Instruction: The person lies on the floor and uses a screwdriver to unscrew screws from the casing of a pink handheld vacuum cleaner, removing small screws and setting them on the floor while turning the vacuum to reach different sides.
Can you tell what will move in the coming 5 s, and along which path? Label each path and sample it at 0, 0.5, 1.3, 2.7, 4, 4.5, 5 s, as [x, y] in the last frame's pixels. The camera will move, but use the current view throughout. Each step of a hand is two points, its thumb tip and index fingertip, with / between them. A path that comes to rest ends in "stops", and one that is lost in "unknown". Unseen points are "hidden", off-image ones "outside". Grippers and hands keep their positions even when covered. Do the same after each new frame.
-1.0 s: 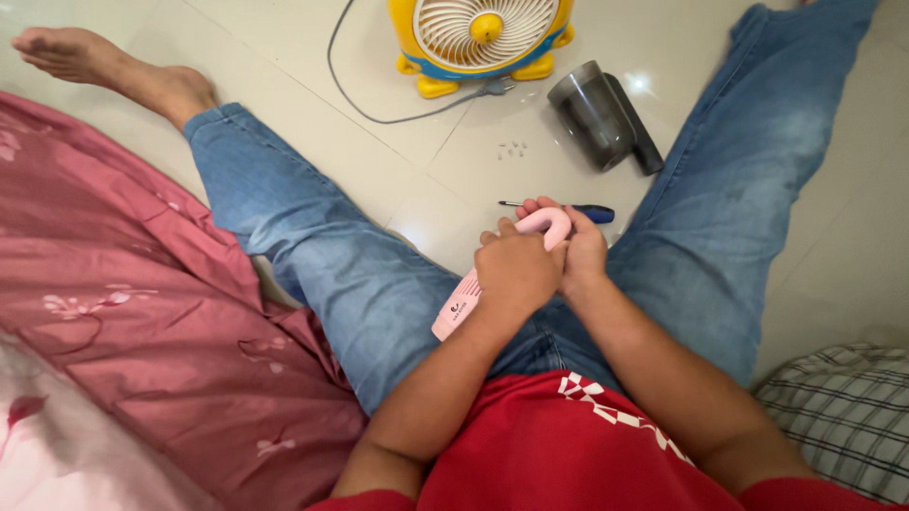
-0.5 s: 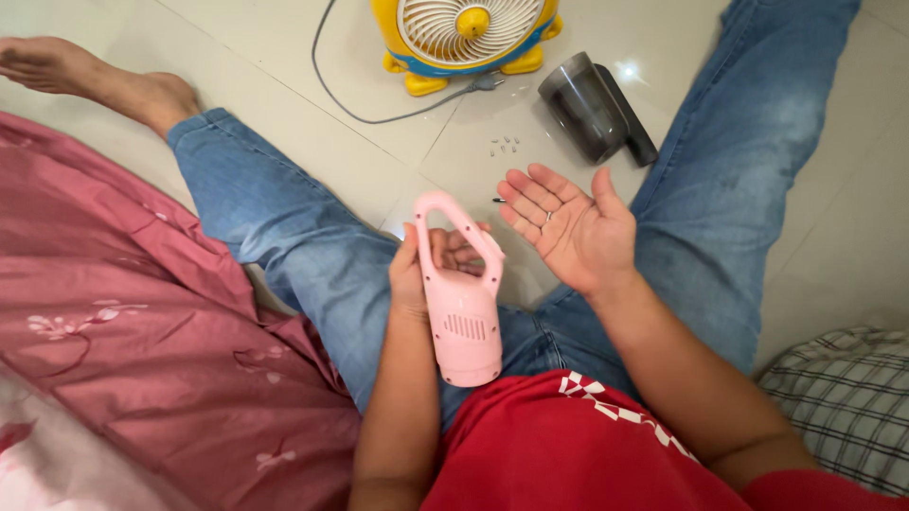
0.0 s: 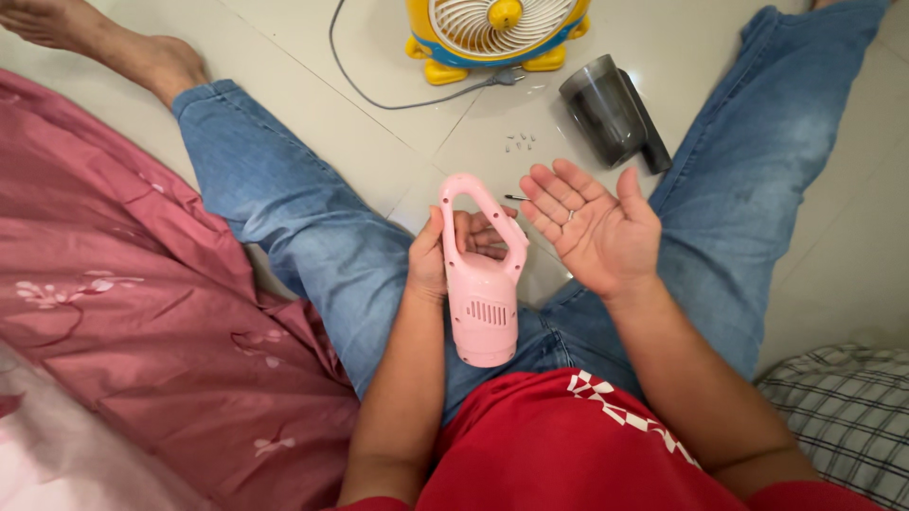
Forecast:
pink handheld vacuum body: [481, 275] [481, 274] [484, 270] [500, 288] [472, 239] [484, 237] [492, 238]
blue-handled screwdriver: [517, 199] [517, 199] [517, 199] [540, 200] [523, 282] stops
left hand: [427, 206]/[458, 250] [427, 201]/[456, 247] [436, 195]/[461, 237] [466, 228]/[489, 263] [413, 193]/[449, 229] [460, 208]/[480, 197] [478, 206]/[495, 207]
right hand: [634, 166]/[559, 165] [556, 219]/[542, 203] [563, 200]/[556, 195] [547, 188]/[553, 172] [567, 284]/[573, 256] [564, 284]/[567, 260] [568, 275]/[569, 265]

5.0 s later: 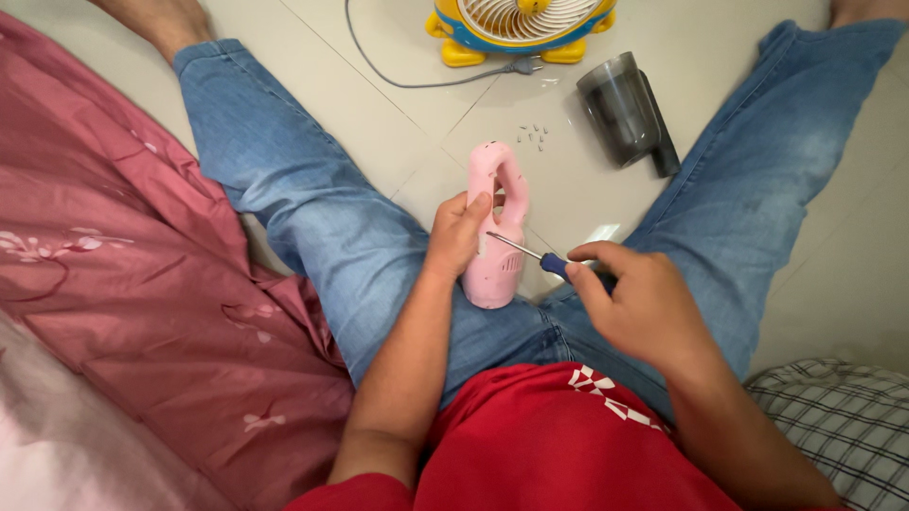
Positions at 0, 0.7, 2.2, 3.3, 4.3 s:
blue-handled screwdriver: [554, 264] [554, 258] [545, 225] stops
left hand: [485, 195]/[501, 198] [491, 195]/[506, 191] [451, 179]/[477, 178] stops
right hand: [576, 271]/[576, 260] [565, 271]/[567, 257] [580, 219]/[619, 241] [585, 224]/[620, 241] [592, 253]/[609, 224]

